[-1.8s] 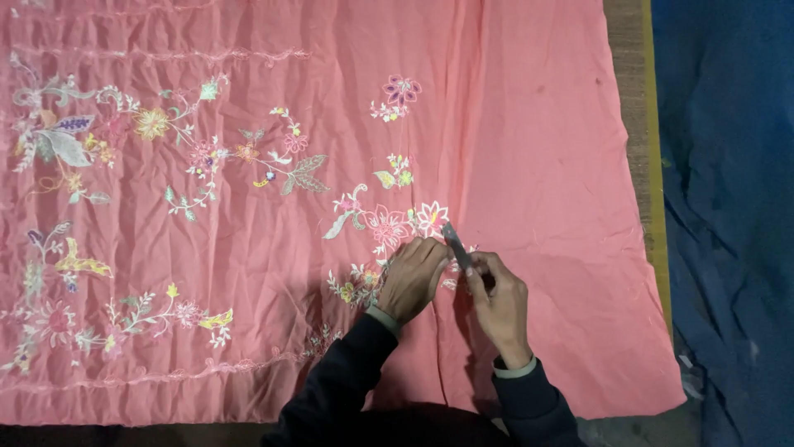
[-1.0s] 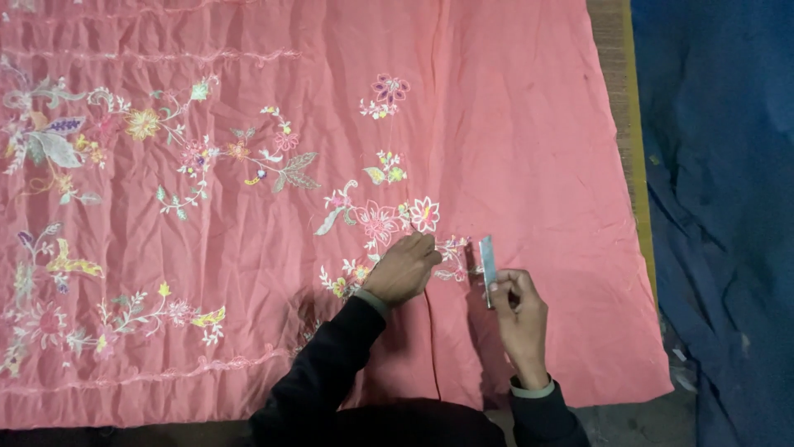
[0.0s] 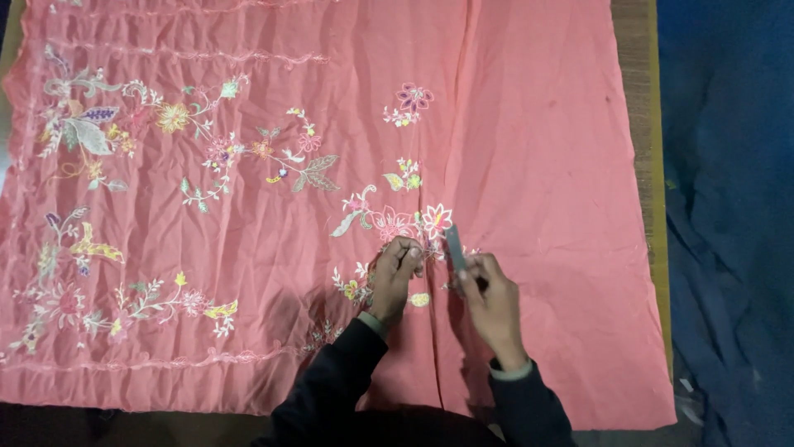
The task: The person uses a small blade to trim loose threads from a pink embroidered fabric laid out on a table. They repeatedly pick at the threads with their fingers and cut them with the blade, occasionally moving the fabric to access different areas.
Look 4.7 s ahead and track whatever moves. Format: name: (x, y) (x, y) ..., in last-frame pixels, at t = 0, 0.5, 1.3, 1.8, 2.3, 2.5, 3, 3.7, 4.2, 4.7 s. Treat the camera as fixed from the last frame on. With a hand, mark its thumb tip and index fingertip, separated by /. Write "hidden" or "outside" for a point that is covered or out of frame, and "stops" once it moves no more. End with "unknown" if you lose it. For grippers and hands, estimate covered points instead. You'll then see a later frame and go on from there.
small flat metal blade: (455, 250) (447, 244) (459, 225) (428, 231) (424, 222) (391, 224) (462, 227) (449, 234) (445, 255) (457, 253)
left hand: (414, 248)/(421, 251) (404, 246)/(409, 246) (426, 233)/(418, 232) (417, 239)/(416, 240) (391, 232)/(389, 231) (384, 235)/(383, 232) (400, 247)/(393, 232) (407, 248)/(405, 247) (419, 278)/(412, 278) (384, 268)/(387, 269)
right hand: (462, 274)/(465, 266) (454, 269)/(457, 258) (462, 244)/(464, 237) (440, 251)/(439, 244) (432, 244)/(432, 235) (405, 240)/(400, 231) (469, 250)/(469, 239) (462, 256)/(459, 241) (458, 276)/(454, 262) (468, 277)/(467, 264)

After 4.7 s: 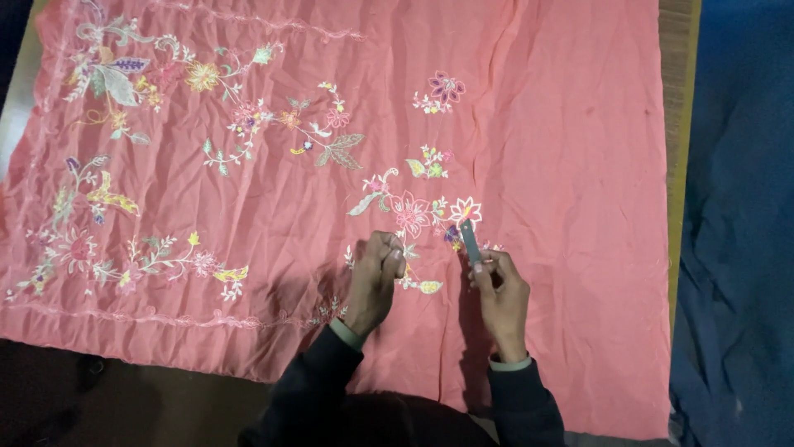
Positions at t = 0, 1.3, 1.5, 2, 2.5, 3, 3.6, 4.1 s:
small flat metal blade: (470, 243) (409, 266) (363, 291) (471, 200) (466, 91) (444, 93) (439, 151) (413, 187)
left hand: (397, 249)/(400, 250) (406, 319)/(413, 321) (393, 327)/(400, 330) (444, 149)/(429, 141) (431, 122)/(439, 127) (437, 123)/(440, 119) (412, 134)/(416, 131) (154, 193)/(165, 185)
right hand: (479, 268)/(479, 255) (423, 284)/(421, 272) (384, 306)/(374, 292) (473, 220)/(475, 215) (469, 111)/(471, 103) (459, 107)/(456, 95) (454, 163)/(449, 152) (425, 205)/(423, 207)

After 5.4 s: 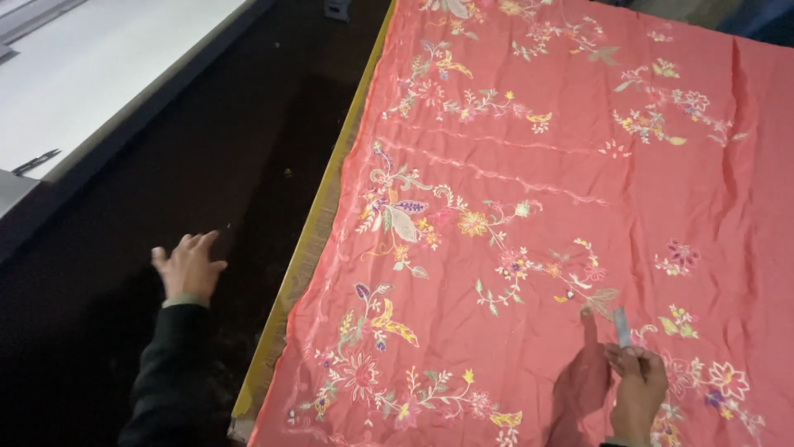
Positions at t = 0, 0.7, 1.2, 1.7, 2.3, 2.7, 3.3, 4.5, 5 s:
small flat metal blade: (623, 330) (616, 311) (626, 306) (653, 242) (624, 313) (631, 382) outside (653, 237) (601, 189)
pink embroidered fabric: (571, 236) (571, 236) (577, 220) (556, 167) (561, 235) (571, 318) (555, 317) (527, 321) (527, 321)
left hand: (222, 266)/(214, 232) (368, 267)/(362, 228) (385, 269)/(373, 234) (388, 230)/(385, 217) (390, 281)/(373, 249) (380, 321)/(361, 289) (333, 387)/(332, 372) (480, 279)/(490, 279) (474, 279)/(482, 285)
right hand: (626, 351)/(628, 352) (632, 328)/(650, 313) (645, 322)/(646, 306) (625, 237)/(652, 232) (635, 331)/(632, 335) (647, 400)/(642, 399) outside (656, 252)/(658, 256) (616, 213)/(610, 202)

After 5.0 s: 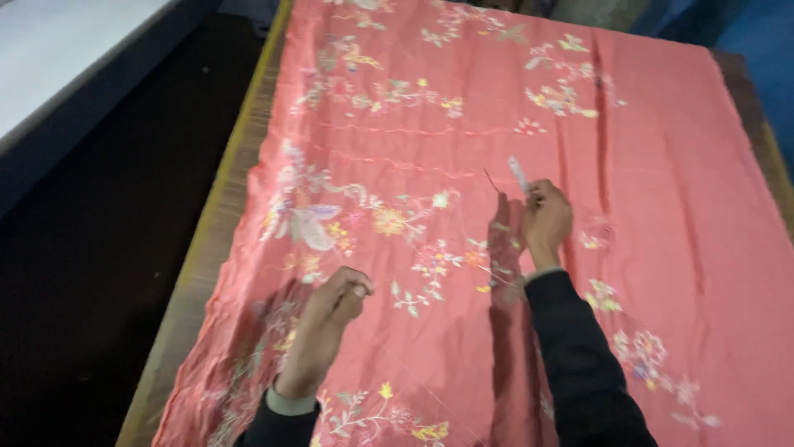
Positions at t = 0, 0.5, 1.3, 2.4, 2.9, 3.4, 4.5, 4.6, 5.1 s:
small flat metal blade: (519, 178) (295, 180) outside outside outside outside (616, 404) (671, 414) (723, 446)
pink embroidered fabric: (484, 236) (484, 236) (484, 236) (484, 236) (484, 236) (484, 236) (466, 338) (458, 335) (472, 325)
bunch of long pale threads: hidden (323, 297) (315, 353) outside outside outside hidden hidden hidden
left hand: (362, 291)/(374, 296) (322, 302)/(331, 307) (295, 345)/(311, 341) outside outside outside (289, 376)/(258, 341) (285, 379)/(250, 345) (597, 430)/(600, 426)
right hand: (536, 201)/(529, 190) (315, 191)/(316, 186) outside outside outside outside (622, 433)/(618, 428) (663, 431)/(660, 427) outside

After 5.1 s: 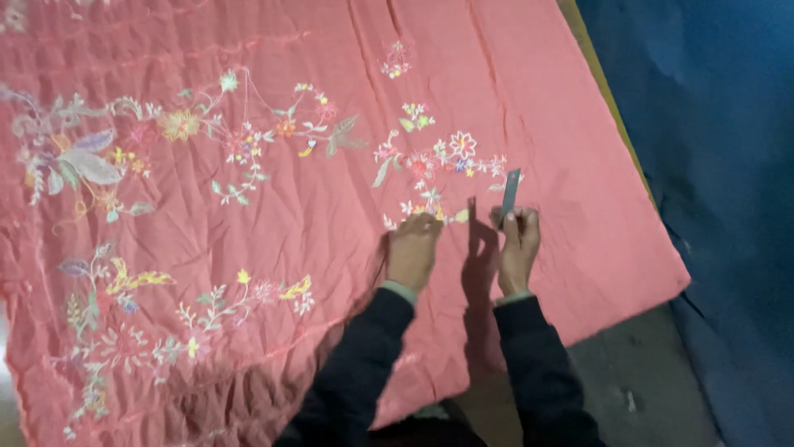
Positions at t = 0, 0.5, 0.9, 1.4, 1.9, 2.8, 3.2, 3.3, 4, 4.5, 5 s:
small flat metal blade: (510, 196) (499, 175) (492, 169) (449, 194) (414, 232) (313, 102) (316, 126) (305, 115) (331, 104) (307, 78) (276, 82)
left hand: (431, 234)/(435, 230) (469, 207)/(463, 203) (467, 202)/(461, 204) (471, 210)/(475, 209) (316, 184)/(327, 183) (253, 124)/(263, 109) (243, 128)/(248, 119) (244, 124)/(244, 120) (293, 124)/(289, 116) (286, 105)/(284, 98) (284, 96)/(286, 97)
right hand: (510, 219)/(511, 221) (510, 190)/(509, 192) (504, 184)/(503, 185) (470, 206)/(468, 205) (435, 240)/(432, 247) (331, 119)/(328, 120) (327, 140)/(323, 130) (316, 129)/(312, 118) (342, 117)/(339, 108) (320, 92)/(318, 90) (302, 82)/(293, 80)

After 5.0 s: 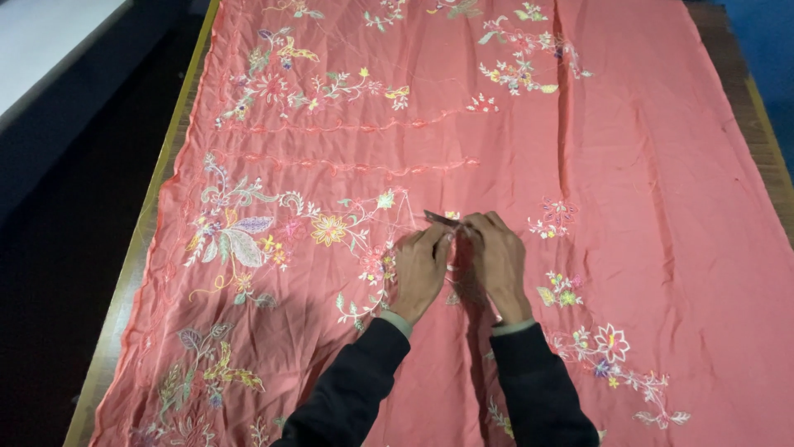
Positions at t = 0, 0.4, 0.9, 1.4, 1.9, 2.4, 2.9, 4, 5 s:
small flat metal blade: (444, 221) (454, 227) (454, 239) (425, 259) (414, 256) (420, 254) (469, 272) (436, 193) (421, 250)
left hand: (447, 238)/(448, 237) (443, 251)/(440, 256) (436, 254)/(437, 259) (394, 246)/(404, 246) (392, 246)/(402, 248) (367, 245)/(376, 245) (400, 220)/(398, 216) (403, 207)/(405, 211) (380, 270)/(386, 276)
right hand: (470, 229)/(462, 225) (469, 241)/(467, 236) (463, 257)/(461, 252) (435, 267)/(434, 256) (419, 273)/(415, 257) (426, 274)/(425, 262) (468, 284)/(471, 273) (441, 209)/(442, 203) (434, 266)/(429, 257)

